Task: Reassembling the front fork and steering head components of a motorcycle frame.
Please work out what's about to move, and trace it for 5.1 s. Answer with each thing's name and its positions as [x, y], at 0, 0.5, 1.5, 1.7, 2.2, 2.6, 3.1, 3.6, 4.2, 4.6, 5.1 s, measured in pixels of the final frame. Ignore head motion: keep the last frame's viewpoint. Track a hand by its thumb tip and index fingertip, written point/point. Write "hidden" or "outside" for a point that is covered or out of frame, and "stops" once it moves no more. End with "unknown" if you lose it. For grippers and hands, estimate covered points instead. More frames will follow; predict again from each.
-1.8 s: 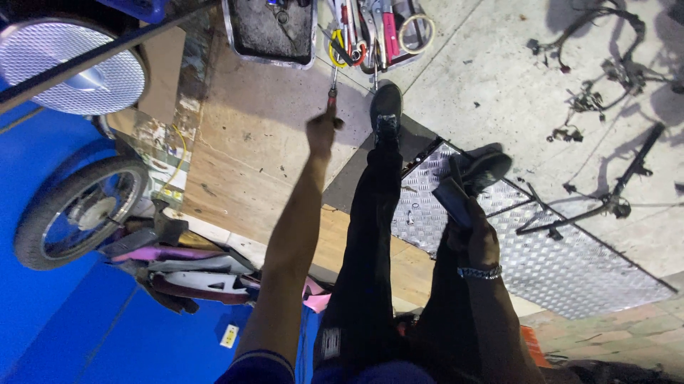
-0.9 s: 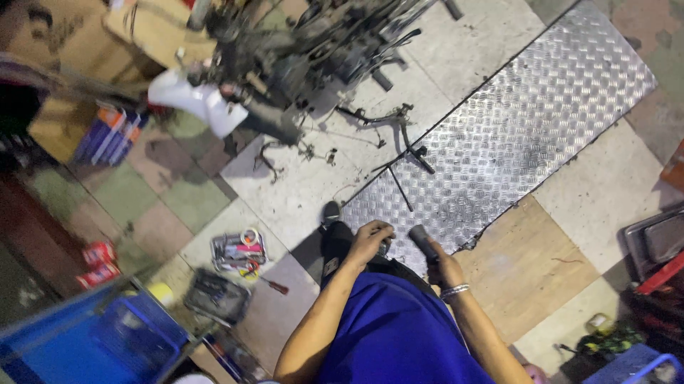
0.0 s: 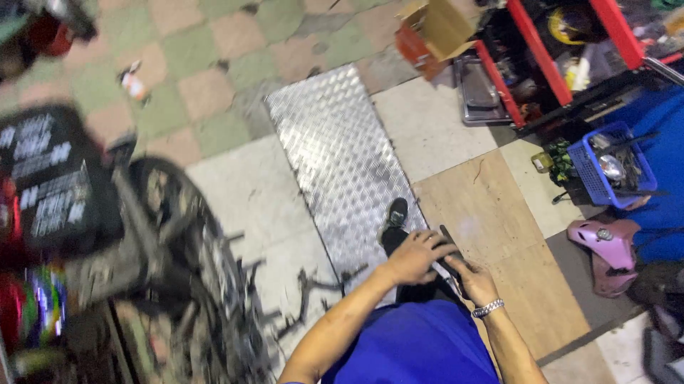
long steel tube socket: [449, 256] hidden hidden hidden hidden hidden [517, 138] [429, 221] [237, 281] [214, 340] outside
flat dark metal bar: [453, 251] [501, 99] [587, 6] outside outside hidden hidden hidden hidden hidden hidden
short impact socket: hidden [477, 78] outside outside outside outside hidden hidden hidden hidden hidden
short dark steel rod: hidden hidden hidden hidden hidden outside [583, 88] [505, 269] outside outside outside
left hand: [436, 269]/[449, 246] [477, 105]/[462, 98] outside outside outside outside [579, 97]/[577, 99] [494, 264]/[490, 269] outside outside outside
right hand: [443, 255]/[447, 264] [507, 108]/[499, 116] [592, 4]/[573, 16] outside/[581, 7] outside outside [527, 128]/[517, 136] [440, 227]/[433, 229] [243, 289]/[235, 286] [216, 304]/[192, 298] outside

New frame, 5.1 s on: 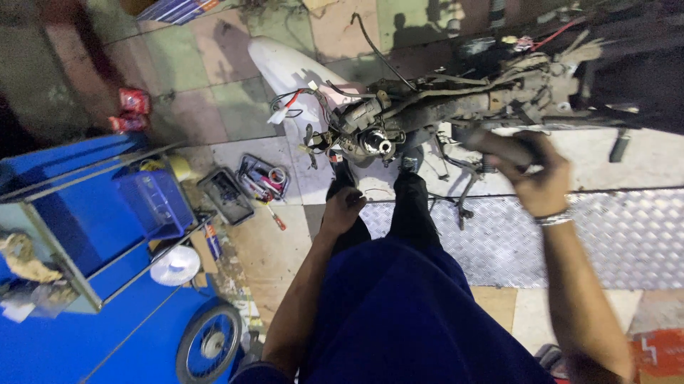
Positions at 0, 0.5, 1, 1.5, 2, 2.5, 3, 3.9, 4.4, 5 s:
long steel tube socket: [500, 147] [392, 145] [395, 144] [402, 137] [404, 141] [397, 141] [411, 143] [394, 147] [398, 145] [404, 149]
short dark steel rod: [355, 198] [352, 182] [356, 178] [353, 175] [349, 178] hidden hidden hidden hidden hidden
front fork with white fender: [302, 91] [302, 91] [302, 91] [302, 91] [302, 91] [302, 91] [318, 100] [328, 105] [322, 104] [333, 101]
left hand: [366, 199]/[360, 194] [355, 191]/[356, 183] [359, 185]/[361, 177] [358, 179]/[357, 172] [354, 179]/[353, 173] [340, 160]/[341, 158] [301, 145]/[322, 142] [307, 147]/[327, 145] [301, 143]/[322, 145] [311, 144]/[330, 141]
right hand: [490, 157]/[512, 133] [394, 153]/[412, 134] [398, 155]/[414, 136] [394, 136]/[420, 127] [401, 147]/[419, 131] [396, 138]/[405, 152] [416, 155]/[426, 157] [416, 168]/[406, 149] [420, 156]/[410, 147] [416, 157]/[412, 144]

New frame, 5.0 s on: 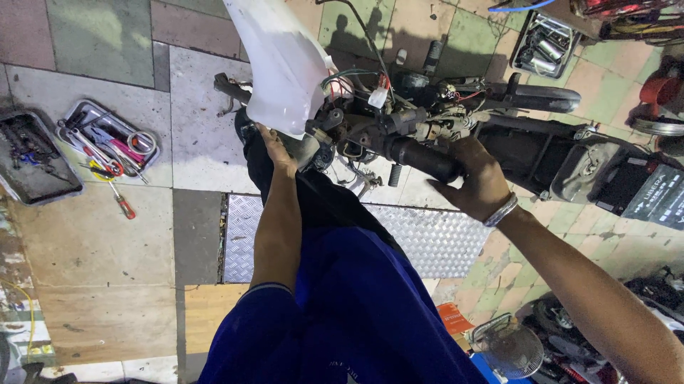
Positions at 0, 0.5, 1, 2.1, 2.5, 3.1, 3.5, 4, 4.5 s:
right hand: [437, 169]/[436, 156] [434, 168]/[432, 148] [441, 174]/[434, 158] [440, 158]/[431, 173] [441, 165]/[439, 155] [441, 148]/[425, 164] [437, 157]/[430, 159] [438, 154]/[440, 148] [432, 167]/[436, 148]

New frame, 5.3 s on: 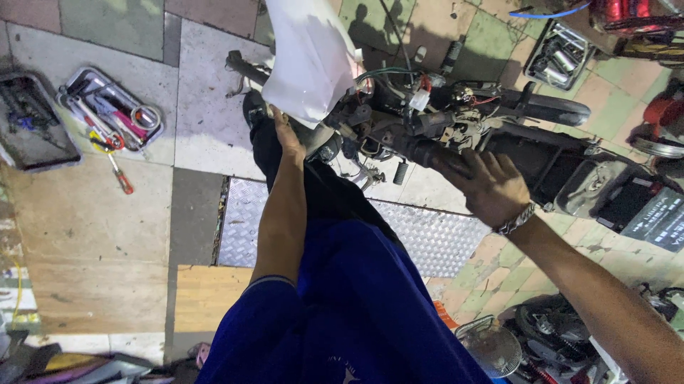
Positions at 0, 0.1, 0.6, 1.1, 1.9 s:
long steel tube socket: [446, 161] [447, 164] [451, 167] [451, 165] [452, 187]
front fork with white fender: [310, 67] [312, 69] [311, 69] [309, 67] [291, 69]
left hand: [269, 99]/[279, 105] [271, 98]/[279, 105] [270, 98]/[275, 103] [268, 94]/[270, 99] [253, 84]/[264, 90]
right hand: [463, 182]/[462, 168] [459, 187]/[458, 162] [465, 180]/[458, 162] [471, 178]/[455, 161] [445, 203]/[466, 170]

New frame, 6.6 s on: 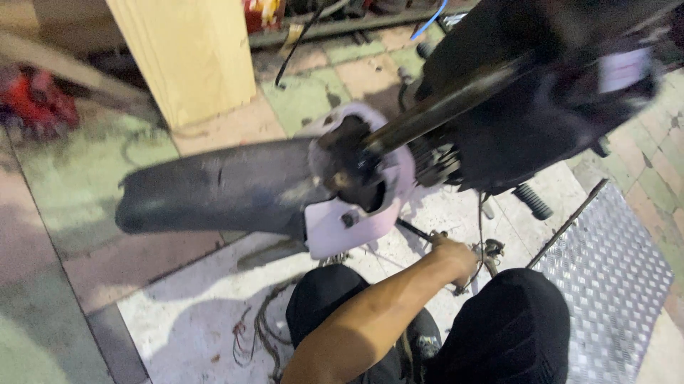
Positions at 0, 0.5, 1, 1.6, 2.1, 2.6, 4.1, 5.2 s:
short dark steel rod: [419, 231] [438, 244] [477, 333] stops
left hand: [458, 273]/[455, 268] [477, 273]/[470, 255] outside outside outside unknown

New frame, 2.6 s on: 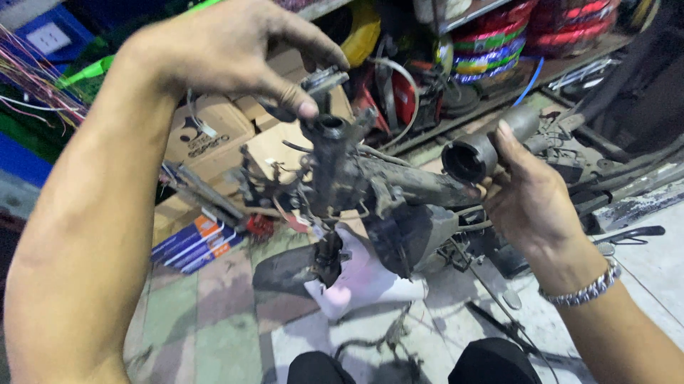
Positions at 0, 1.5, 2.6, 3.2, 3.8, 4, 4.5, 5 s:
long steel tube socket: [489, 144] outside [464, 265] [474, 277] [489, 297] [487, 299] [492, 299] [500, 259]
round steering cone nut: [324, 81] [578, 206] [383, 187] [417, 264] [424, 282] [420, 285] [424, 287] [432, 252]
ball bearing retainer ring: hidden [322, 105] [322, 105] [322, 119] [321, 135] [319, 131] [318, 109] [301, 85]
left hand: [310, 117]/[340, 60] [529, 195]/[545, 189] [395, 137]/[372, 144] [317, 152]/[321, 133] [308, 165]/[310, 150] [308, 163]/[309, 150] [313, 135]/[315, 134] [292, 110]/[289, 112]
right hand: [500, 130]/[489, 135] outside [431, 215]/[407, 228] [457, 247]/[425, 265] [461, 264]/[430, 282] [457, 266]/[427, 284] [459, 268]/[429, 285] [472, 226]/[445, 268]

